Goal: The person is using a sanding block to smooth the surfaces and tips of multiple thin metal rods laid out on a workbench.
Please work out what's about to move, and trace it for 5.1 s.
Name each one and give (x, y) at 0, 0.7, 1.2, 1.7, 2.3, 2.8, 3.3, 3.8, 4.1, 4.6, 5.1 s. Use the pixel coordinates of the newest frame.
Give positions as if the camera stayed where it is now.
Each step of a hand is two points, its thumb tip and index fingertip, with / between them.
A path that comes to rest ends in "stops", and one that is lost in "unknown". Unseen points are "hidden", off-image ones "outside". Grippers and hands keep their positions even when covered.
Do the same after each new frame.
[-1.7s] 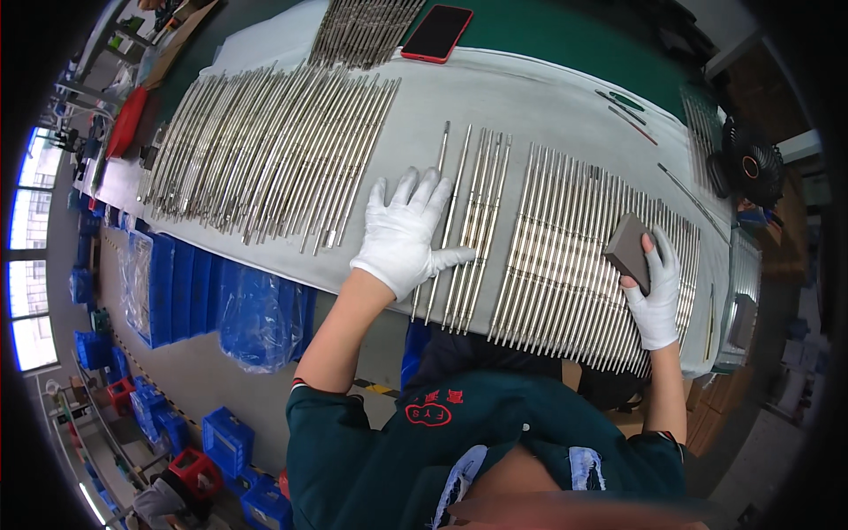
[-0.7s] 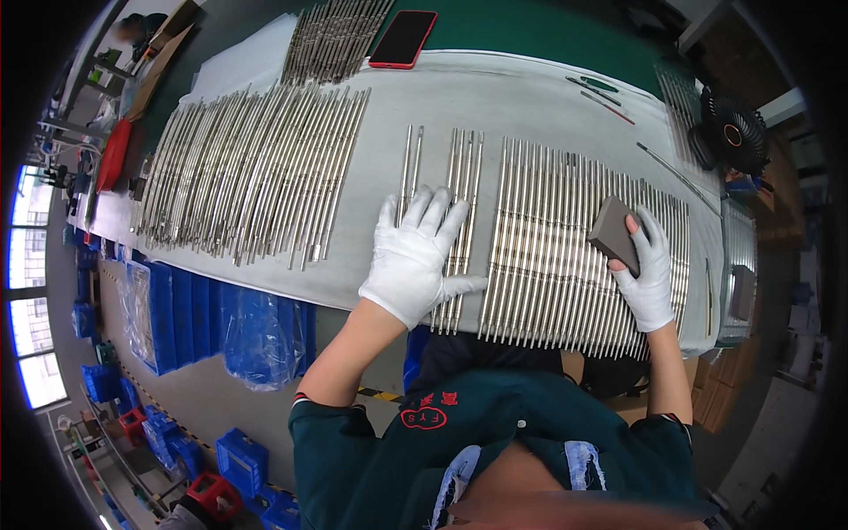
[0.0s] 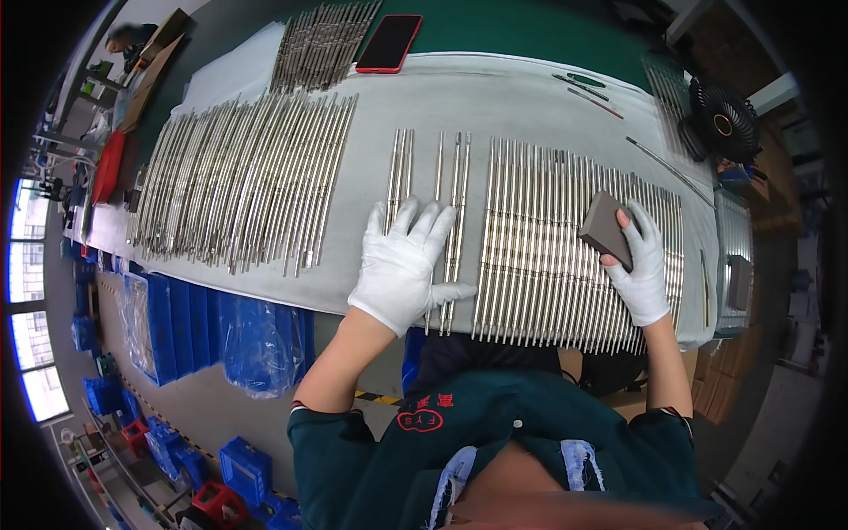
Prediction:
gray sanding block: (592, 211) (528, 139) (489, 127) (469, 125) (599, 190) (597, 190) (597, 192) (495, 127) (508, 126) (531, 134) (527, 135)
thin metal rod: (435, 233) (413, 229) stops
thin metal rod: (450, 233) (451, 232) (453, 243) (454, 243) (446, 233) (440, 233) (422, 230) stops
thin metal rod: (461, 233) (463, 233) (464, 244) (466, 243) (458, 233) (451, 234) (438, 232) stops
left hand: (468, 290)/(445, 207) (497, 256)/(477, 176) (505, 262)/(482, 181) (509, 262)/(486, 181) (489, 260)/(471, 180) (475, 257)/(457, 180) (510, 258)/(484, 173) (526, 263)/(496, 177) (527, 261)/(496, 176) unknown

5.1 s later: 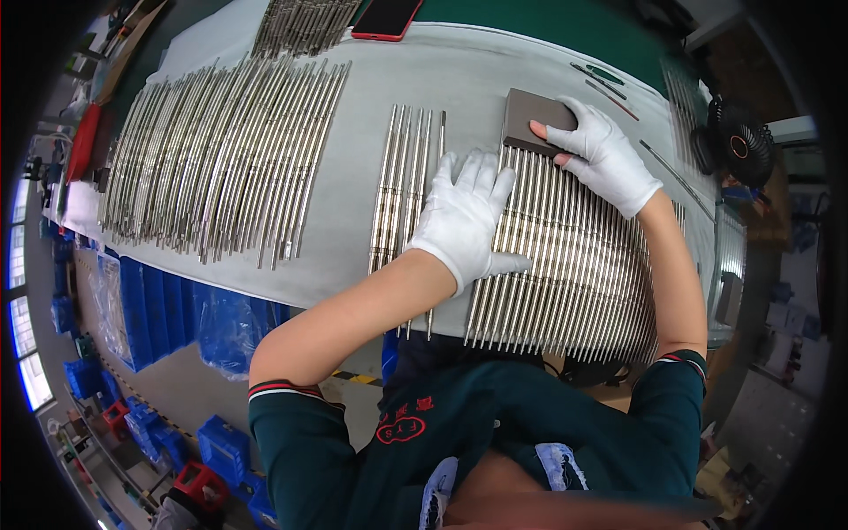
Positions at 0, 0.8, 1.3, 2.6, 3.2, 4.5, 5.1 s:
gray sanding block: (538, 122) (617, 234) (612, 235) (504, 112) (562, 114) (508, 114) (535, 111)
thin metal rod: hidden (485, 232) (471, 229) (451, 223) stops
right hand: (556, 153)/(526, 122) (613, 269)/(635, 225) (607, 268)/(629, 227) (536, 145)/(509, 119) (577, 145)/(558, 116) (539, 143)/(507, 122) (553, 138)/(528, 114)

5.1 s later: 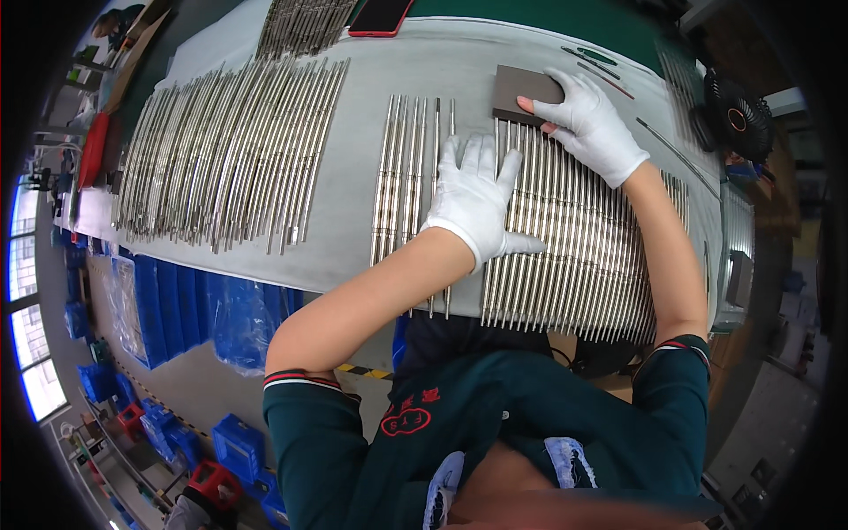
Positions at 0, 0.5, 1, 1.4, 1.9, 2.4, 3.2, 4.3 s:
gray sanding block: (527, 97) (518, 104) (516, 101) (532, 102) (528, 106) (592, 121) (591, 167) (590, 163)
left hand: (537, 240)/(505, 146) (535, 241)/(507, 145) (537, 238)/(504, 143) (532, 235)/(501, 144) (533, 235)/(501, 142) (530, 232)/(504, 144) (489, 217)/(472, 135) (490, 204)/(472, 126)
right hand: (548, 122)/(521, 99) (541, 133)/(514, 107) (539, 130)/(510, 108) (550, 130)/(524, 107) (546, 134)/(520, 112) (601, 154)/(585, 121) (588, 202)/(597, 160) (587, 194)/(595, 151)

